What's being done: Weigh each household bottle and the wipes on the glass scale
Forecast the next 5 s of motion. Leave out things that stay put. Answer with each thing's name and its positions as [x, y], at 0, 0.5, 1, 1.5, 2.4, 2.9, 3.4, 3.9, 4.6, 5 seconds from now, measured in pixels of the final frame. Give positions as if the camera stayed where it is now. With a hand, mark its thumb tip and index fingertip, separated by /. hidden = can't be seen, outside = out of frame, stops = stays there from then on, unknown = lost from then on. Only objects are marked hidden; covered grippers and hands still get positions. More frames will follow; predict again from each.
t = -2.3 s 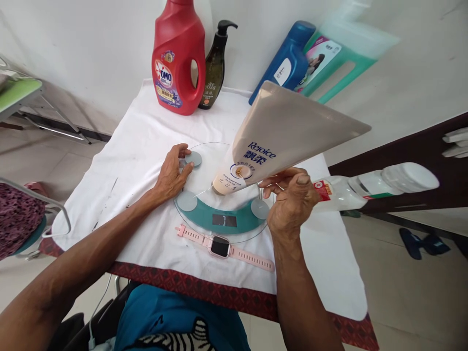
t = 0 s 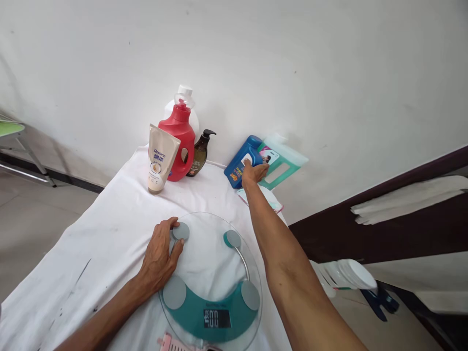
blue plastic bottle: [244, 162] [241, 167] [242, 205] [237, 238] [240, 230] [240, 230] [236, 235] [214, 181] [187, 171] [188, 171]
right hand: [246, 161]/[261, 160] [244, 164]/[255, 165] [256, 207]/[265, 203] [262, 264]/[261, 242] [304, 275]/[266, 271] [295, 275]/[264, 269] [232, 255]/[258, 233] [212, 184]/[231, 179] [188, 176]/[206, 170] [310, 269]/[414, 291]

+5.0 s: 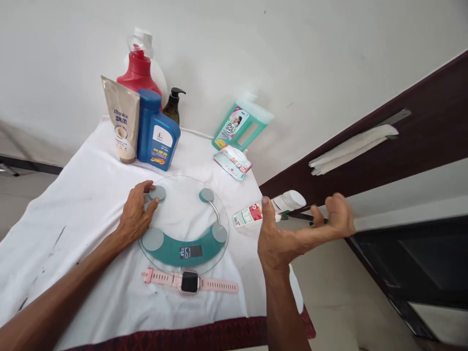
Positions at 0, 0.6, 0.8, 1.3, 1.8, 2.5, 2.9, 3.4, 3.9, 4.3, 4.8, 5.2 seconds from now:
clear bottle with white cap: [263, 211] [274, 200] [239, 186] [201, 190] [203, 188] [203, 188] [200, 191] [165, 144] [107, 149] [108, 148] stops
left hand: [156, 199]/[152, 184] [154, 200]/[152, 185] [154, 200]/[152, 185] [155, 201]/[153, 185] [156, 202]/[154, 186] [156, 203]/[154, 186] [154, 203]/[149, 185] [157, 211]/[155, 192] [156, 211]/[156, 194] [155, 209]/[154, 193] [157, 206]/[155, 190] [159, 204]/[156, 190]
right hand: [257, 198]/[320, 195] [246, 199]/[267, 194] [216, 191]/[231, 178] [185, 206]/[201, 185] [259, 202]/[239, 203] [223, 205]/[222, 197] [180, 203]/[198, 187] [132, 156]/[160, 144] [89, 152]/[107, 142] [87, 158]/[112, 142] [216, 161]/[236, 149] [227, 167]/[237, 157]

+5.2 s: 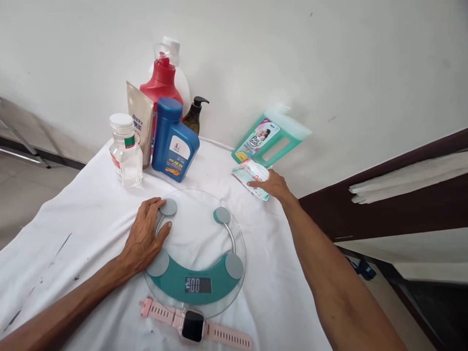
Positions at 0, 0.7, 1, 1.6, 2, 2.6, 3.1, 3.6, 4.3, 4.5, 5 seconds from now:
pack of wet wipes: [252, 179] [200, 221] [196, 227] [200, 225] [200, 225] [200, 225] [201, 218] [213, 164] [202, 170] stops
green Paodudu detergent jug: [271, 139] [271, 139] [271, 139] [271, 139] [271, 139] [271, 139] [271, 139] [271, 139] [271, 139] [273, 139] [289, 156]
left hand: [168, 220]/[167, 203] [157, 211]/[161, 201] [153, 208]/[159, 201] [163, 212]/[162, 202] stops
right hand: [248, 183]/[261, 173] [198, 240]/[214, 213] [211, 238]/[218, 211] [276, 241]/[253, 248] [267, 240]/[249, 248] [206, 254]/[231, 208] [202, 233]/[214, 210] [207, 165]/[221, 162] [267, 143]/[286, 145] [275, 134]/[283, 140] [295, 142]/[301, 159]

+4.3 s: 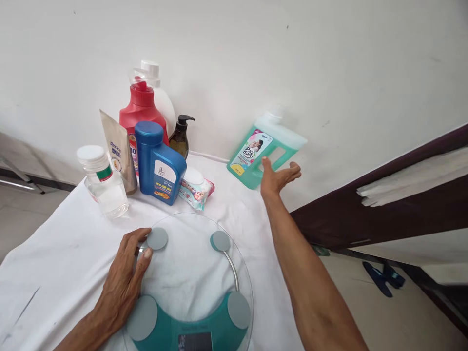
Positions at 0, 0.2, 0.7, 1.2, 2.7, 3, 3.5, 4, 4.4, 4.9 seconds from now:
green Paodudu detergent jug: [265, 152] [265, 152] [285, 172] [331, 252] [249, 217] [249, 217] [236, 254] [159, 240] outside [50, 219]
left hand: [149, 246]/[150, 232] [148, 246]/[150, 233] [147, 247]/[150, 233] [143, 254]/[148, 238] [148, 256]/[152, 238] [149, 256]/[153, 238] [153, 263]/[151, 240] outside outside outside
right hand: [260, 157]/[281, 157] [267, 147]/[277, 152] [288, 157]/[298, 174] [378, 275]/[402, 329] [344, 323]/[277, 308] [323, 312]/[275, 307] [239, 313]/[282, 337] [179, 344]/outside unknown

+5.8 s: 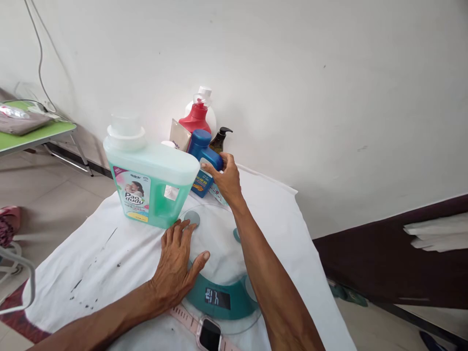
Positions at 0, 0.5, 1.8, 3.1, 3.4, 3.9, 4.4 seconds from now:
blue plastic bottle: [205, 163] [208, 164] [256, 229] [256, 229] [256, 229] [253, 229] [293, 175]
left hand: [203, 248]/[198, 226] [205, 251]/[197, 224] [202, 242]/[187, 217] [192, 229]/[183, 220] stops
right hand: [201, 161]/[217, 155] [204, 159]/[214, 163] [339, 278]/[301, 266] [313, 266]/[286, 259] [316, 271]/[289, 259] [252, 242]/[265, 237] [297, 173]/[314, 181]

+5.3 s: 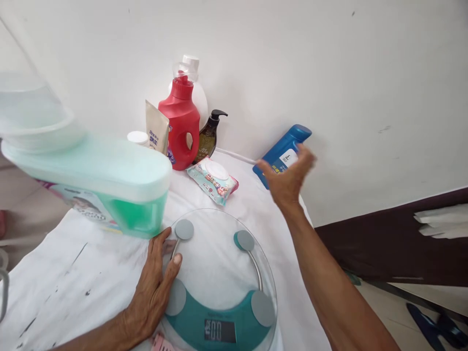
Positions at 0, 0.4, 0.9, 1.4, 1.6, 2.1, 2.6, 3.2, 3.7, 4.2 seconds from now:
pack of wet wipes: [213, 179] [207, 181] [230, 203] [218, 261] [223, 261] [223, 261] [223, 261] [215, 252] [268, 245] [249, 171]
right hand: [266, 156]/[303, 148] [201, 189]/[216, 173] [219, 210]/[244, 191] [217, 288]/[237, 242] [330, 303]/[291, 286] [308, 284]/[283, 286] [290, 276]/[281, 287] [211, 290]/[238, 234] [263, 252]/[273, 243] [245, 172]/[261, 166]

